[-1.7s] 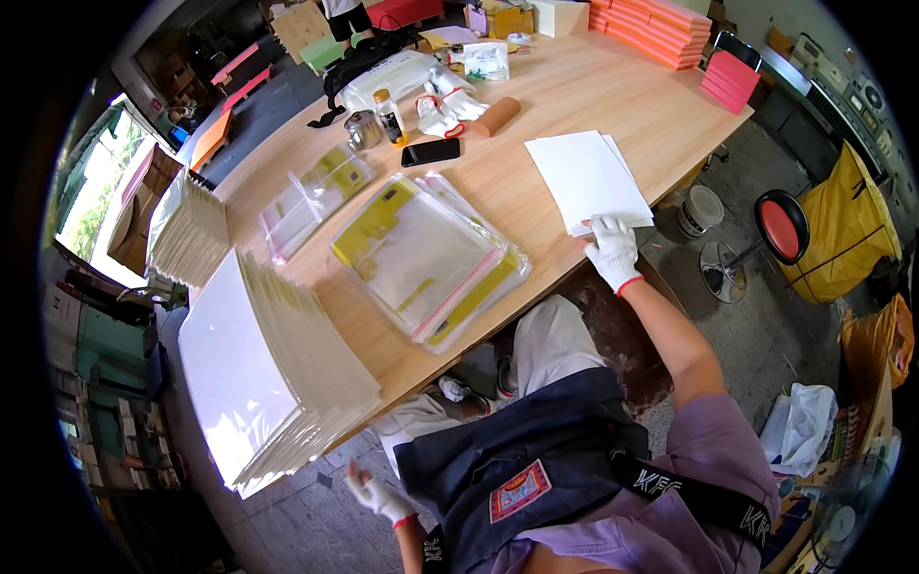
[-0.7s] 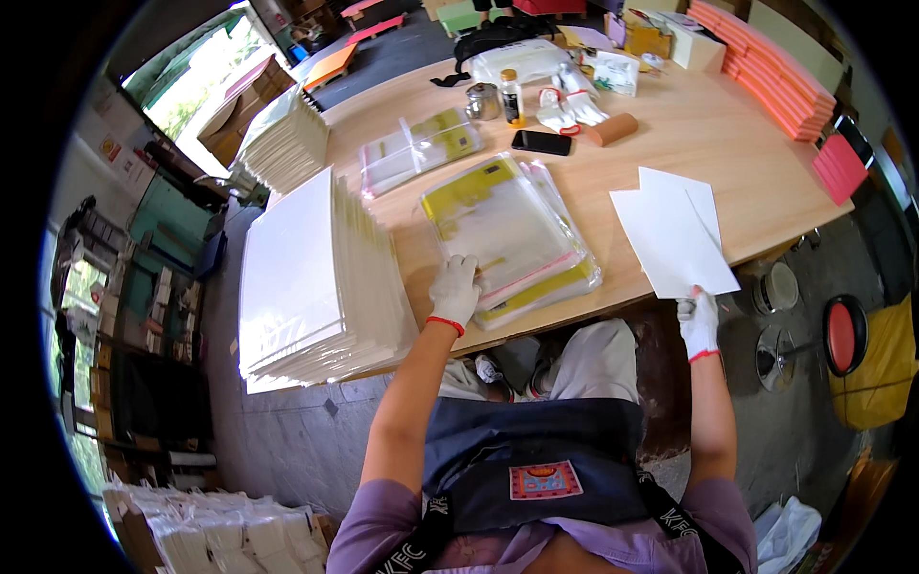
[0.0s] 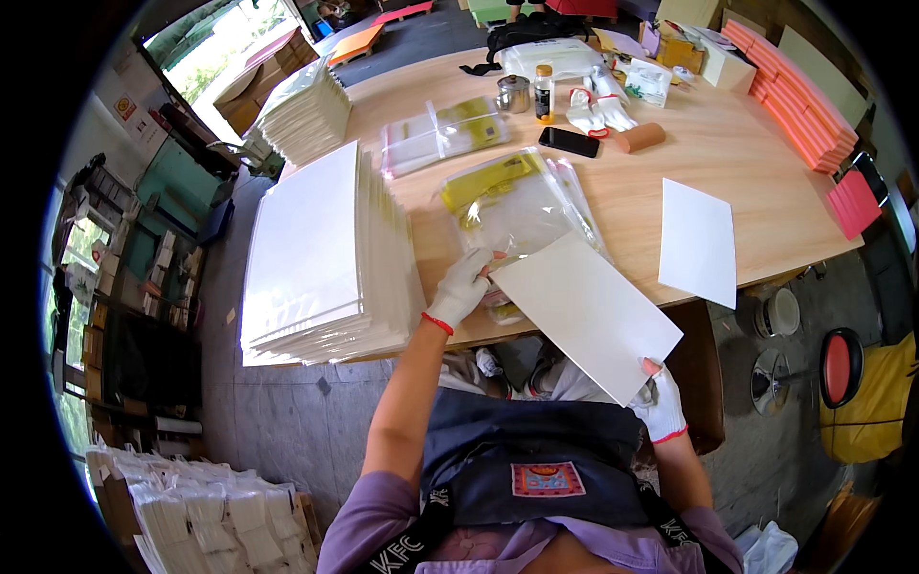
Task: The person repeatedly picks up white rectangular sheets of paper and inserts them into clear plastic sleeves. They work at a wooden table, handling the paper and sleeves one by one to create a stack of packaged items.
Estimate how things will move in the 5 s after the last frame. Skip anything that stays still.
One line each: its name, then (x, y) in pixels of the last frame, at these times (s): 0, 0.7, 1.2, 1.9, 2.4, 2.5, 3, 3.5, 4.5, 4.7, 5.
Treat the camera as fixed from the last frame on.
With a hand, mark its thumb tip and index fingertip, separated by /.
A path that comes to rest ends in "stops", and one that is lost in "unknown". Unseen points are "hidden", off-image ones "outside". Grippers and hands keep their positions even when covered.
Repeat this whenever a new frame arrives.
white paper sheet: (586, 311) (578, 339) (517, 259) (514, 265) (514, 267) (515, 271) (501, 280) (309, 237) (306, 247) stops
white paper sheet: (698, 241) (698, 241) (698, 241) (698, 241) (698, 241) (698, 241) (698, 241) (698, 241) (684, 251) (602, 331) (582, 318)
clear plastic sleeve: (514, 218) (523, 242) (516, 262) (513, 269) (514, 269) (514, 273) (499, 280) (308, 238) (306, 247) stops
clear plastic sleeve: hidden hidden hidden hidden hidden hidden (537, 219) (537, 219) (521, 222) stops
left hand: (483, 268)/(497, 259) (561, 318)/(554, 304) (533, 351)/(541, 346) (484, 357)/(490, 362) (488, 360)/(489, 350) (486, 357)/(484, 353) (455, 357)/(447, 338) (244, 332)/(236, 314) (492, 280)/(497, 266) (481, 274)/(487, 259) (478, 268)/(489, 253)
right hand: (648, 359)/(637, 350) (629, 395)/(617, 389) (553, 347)/(539, 338) (633, 318)/(630, 322) (617, 346)/(619, 326) (592, 339)/(592, 318) (571, 335)/(573, 346) (370, 277)/(387, 293) (730, 297)/(726, 296) (692, 334)/(678, 335) (658, 349)/(647, 337)

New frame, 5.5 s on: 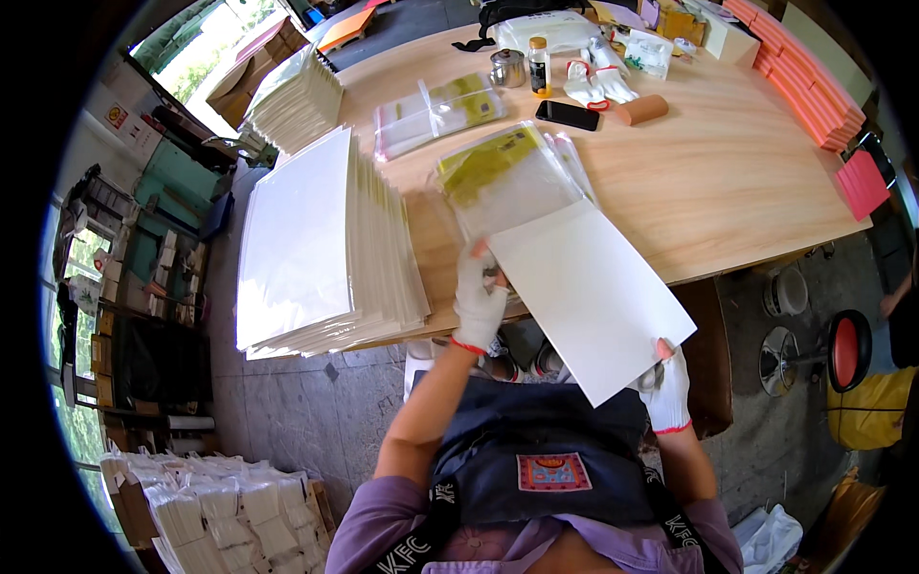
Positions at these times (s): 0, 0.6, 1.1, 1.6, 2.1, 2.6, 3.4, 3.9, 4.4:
white paper sheet: (589, 297) (543, 256) (525, 239) (524, 248) (520, 251) (519, 253) (276, 267) (276, 267) (323, 251)
clear plastic sleeve: (510, 204) (538, 253) (522, 242) (522, 251) (520, 253) (519, 253) (276, 267) (276, 267) (323, 251)
stack of sleeved white sheets: (322, 250) (322, 250) (322, 250) (322, 250) (322, 250) (322, 250) (322, 250) (322, 250) (348, 259)
left hand: (498, 271)/(494, 246) (555, 336)/(562, 329) (506, 335)/(513, 337) (493, 345)/(499, 351) (496, 345)/(496, 336) (485, 317)/(483, 309) (262, 307)/(247, 288) (252, 341)/(231, 332) (357, 350)/(383, 330)
right hand: (664, 338)/(654, 328) (606, 320)/(597, 310) (526, 342)/(530, 333) (704, 287)/(703, 291) (603, 317)/(608, 305) (607, 292)/(615, 294) (388, 172)/(399, 179) (388, 161)/(379, 170) (423, 237)/(421, 246)

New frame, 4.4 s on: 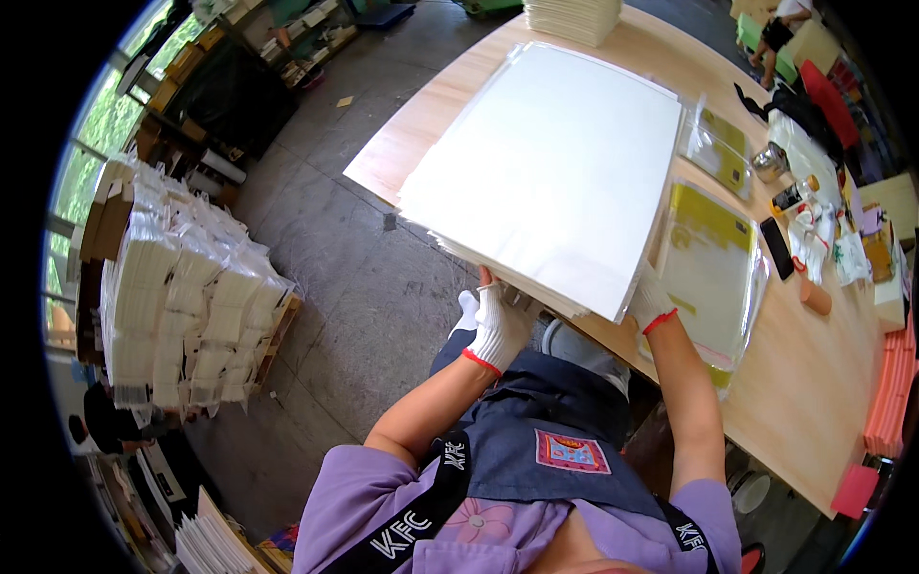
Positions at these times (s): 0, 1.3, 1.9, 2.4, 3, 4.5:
white paper sheet: (549, 169) (510, 114) (507, 53) (520, 18) outside outside
clear plastic sleeve: (549, 169) (510, 114) (507, 53) (520, 18) outside outside
stack of sleeved white sheets: (543, 184) (496, 136) (500, 78) (515, 42) (515, 28) (515, 28)
left hand: (480, 270)/(510, 266) (473, 201)/(490, 198) (493, 130)/(493, 123) (476, 77)/(493, 91) (469, 89)/(476, 102) (755, 167)/(751, 160)
right hand: (625, 235)/(606, 232) (561, 175)/(565, 174) (552, 116)/(555, 123) (593, 62)/(579, 77) (568, 6)/(569, 19) (766, 367)/(762, 374)

